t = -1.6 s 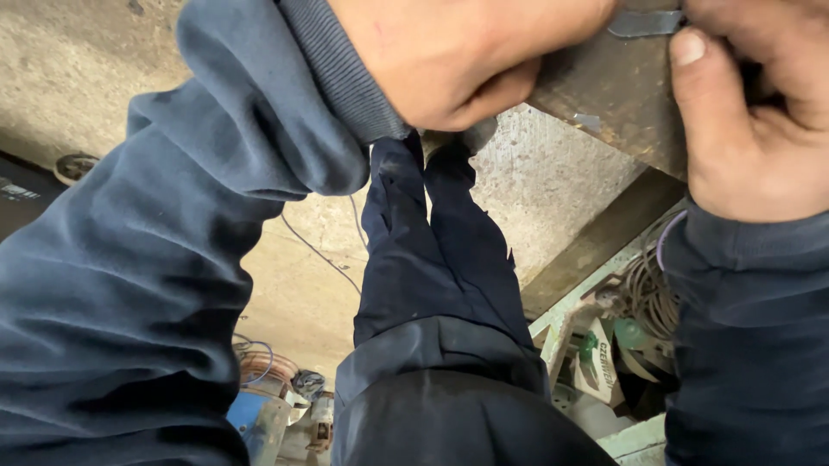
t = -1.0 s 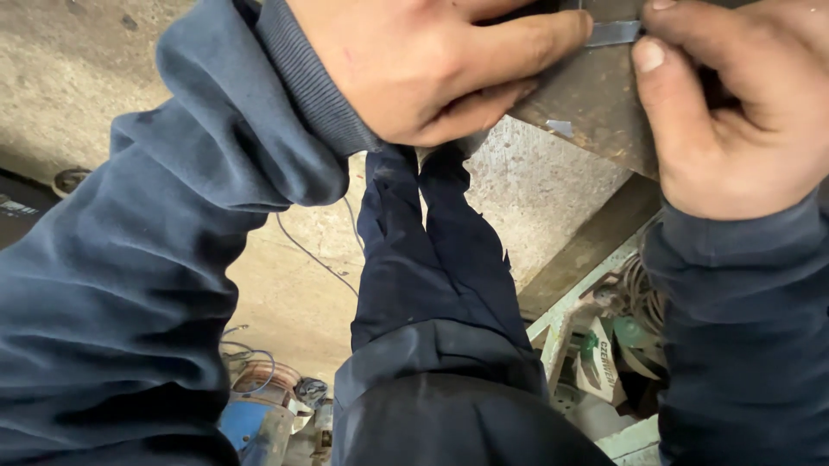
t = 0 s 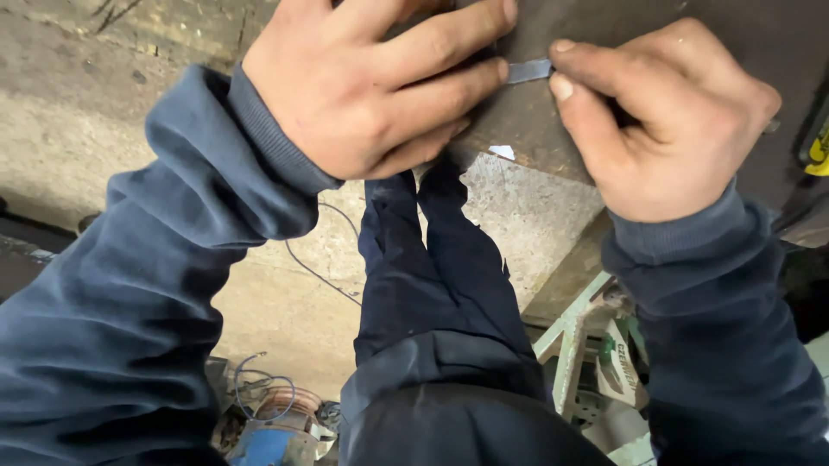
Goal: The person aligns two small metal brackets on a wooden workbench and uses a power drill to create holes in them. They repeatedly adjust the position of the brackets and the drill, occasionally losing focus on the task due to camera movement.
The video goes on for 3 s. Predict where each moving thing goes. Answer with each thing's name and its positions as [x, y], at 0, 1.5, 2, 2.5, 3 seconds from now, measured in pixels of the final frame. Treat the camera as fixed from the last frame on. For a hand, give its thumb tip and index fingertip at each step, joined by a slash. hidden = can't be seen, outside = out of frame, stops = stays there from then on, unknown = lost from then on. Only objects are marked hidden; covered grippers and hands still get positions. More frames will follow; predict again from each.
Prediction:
yellow and black cordless drill: [817, 140] [817, 140] [817, 140] outside outside
curved metal bracket with holes: [513, 74] [505, 63] [467, 79] [476, 85] [468, 65]
left hand: [408, 104]/[455, 64] [441, 107]/[504, 57] [426, 124]/[474, 78] [430, 140]/[482, 88] [430, 130]/[467, 69]
right hand: [583, 89]/[574, 62] [628, 84]/[609, 76] [821, 243]/[807, 226] outside [814, 430]/outside

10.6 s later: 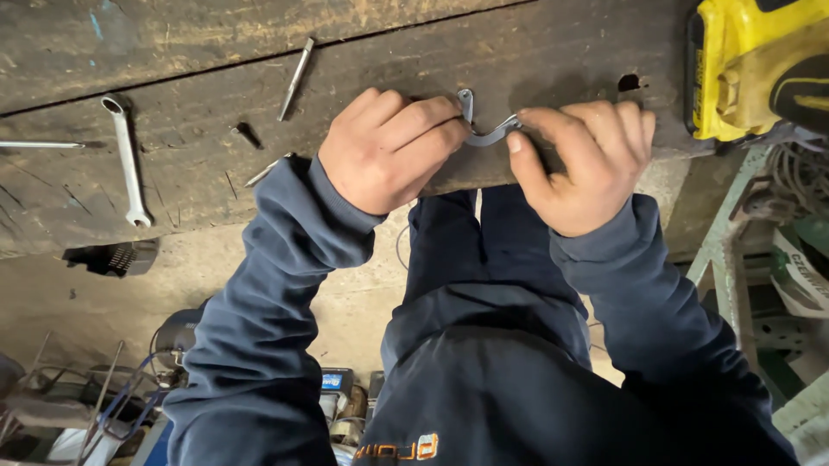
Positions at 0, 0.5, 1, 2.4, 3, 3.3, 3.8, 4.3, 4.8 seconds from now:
left hand: [441, 147]/[462, 124] [432, 155]/[455, 130] [449, 187]/[466, 147] [447, 186]/[464, 142] [449, 189]/[465, 141] [448, 181]/[467, 140] [447, 186]/[484, 134] [446, 188]/[477, 136] [448, 187]/[477, 136]
right hand: [518, 138]/[529, 122] [517, 141]/[528, 116] [511, 140]/[521, 120] [509, 136]/[517, 116] [508, 135]/[512, 118] [509, 136]/[512, 120] [511, 136]/[510, 120] [539, 136]/[546, 108] [529, 133]/[530, 117]

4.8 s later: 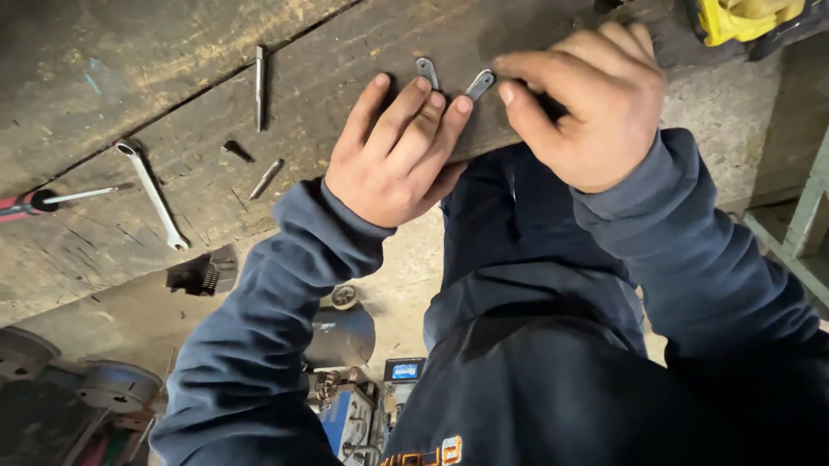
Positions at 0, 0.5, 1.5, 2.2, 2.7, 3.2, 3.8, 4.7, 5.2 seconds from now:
curved metal bracket with holes: [453, 96] [453, 102] [447, 102] [450, 104] [446, 106] stops
left hand: [443, 163]/[457, 102] [438, 162]/[453, 104] [433, 160]/[446, 105] [436, 164]/[453, 106] [446, 163]/[454, 109] [442, 163]/[455, 106] [442, 155]/[454, 102] [442, 157]/[438, 126] [427, 164]/[446, 109]
right hand: [515, 87]/[511, 69] [513, 94]/[499, 76] [503, 95]/[493, 79] [497, 94]/[490, 81] [499, 98]/[487, 83] [523, 84]/[508, 68] [495, 84]/[489, 76] [500, 89]/[490, 78] [488, 89]/[488, 77]

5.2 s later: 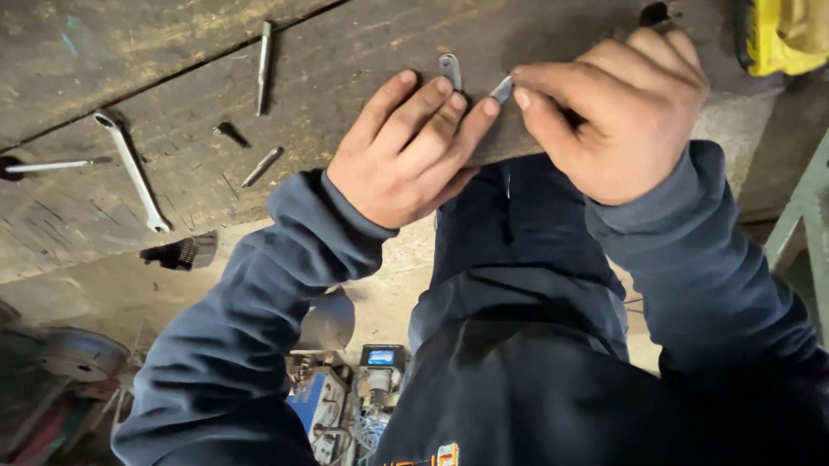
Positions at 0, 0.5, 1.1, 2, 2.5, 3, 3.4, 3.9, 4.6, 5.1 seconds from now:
curved metal bracket with holes: [475, 101] [469, 105] [469, 103] [459, 100] hidden hidden hidden hidden [490, 101] [462, 120]
left hand: [447, 161]/[480, 104] [451, 152]/[477, 109] [464, 155]/[484, 106] [452, 171]/[464, 107] unknown
right hand: [529, 86]/[531, 73] [524, 90]/[534, 74] [523, 88]/[540, 83] [525, 108]/[502, 87] [559, 109]/[554, 96] [557, 112]/[552, 96] [546, 109]/[540, 101] [540, 101]/[536, 104] [545, 100]/[543, 79] [530, 111]/[523, 97]

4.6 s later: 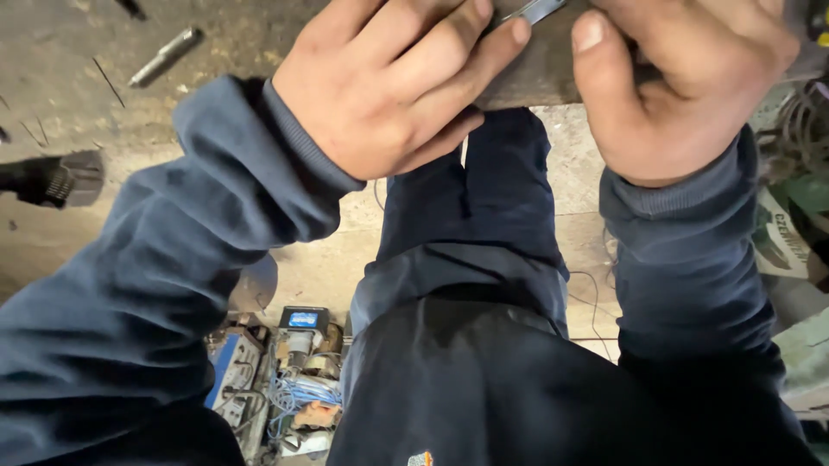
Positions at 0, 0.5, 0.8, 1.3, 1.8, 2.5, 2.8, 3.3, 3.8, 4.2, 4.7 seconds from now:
curved metal bracket with holes: [531, 13] [491, 30] [491, 24] [486, 33] [486, 21] [478, 25] [476, 26] [475, 30] [479, 27] [475, 26] [475, 41]
left hand: [416, 110]/[472, 38] [455, 110]/[500, 40] [461, 109]/[504, 39] [448, 106]/[494, 34] [430, 99]/[469, 14] [423, 100]/[450, 16] [423, 95]/[448, 13] [425, 92]/[455, 19] [425, 85]/[469, 21] [436, 108]/[475, 24] [443, 106]/[449, 66]
right hand: [601, 31]/outside [583, 39]/[588, 11] [575, 22]/[582, 5] [557, 27]/[567, 9] [557, 26]/[556, 15] [552, 27]/[552, 14] [553, 37]/[559, 13] [553, 37]/[553, 17] [549, 31]/[549, 1] [546, 24]/[546, 1] [545, 25]/outside

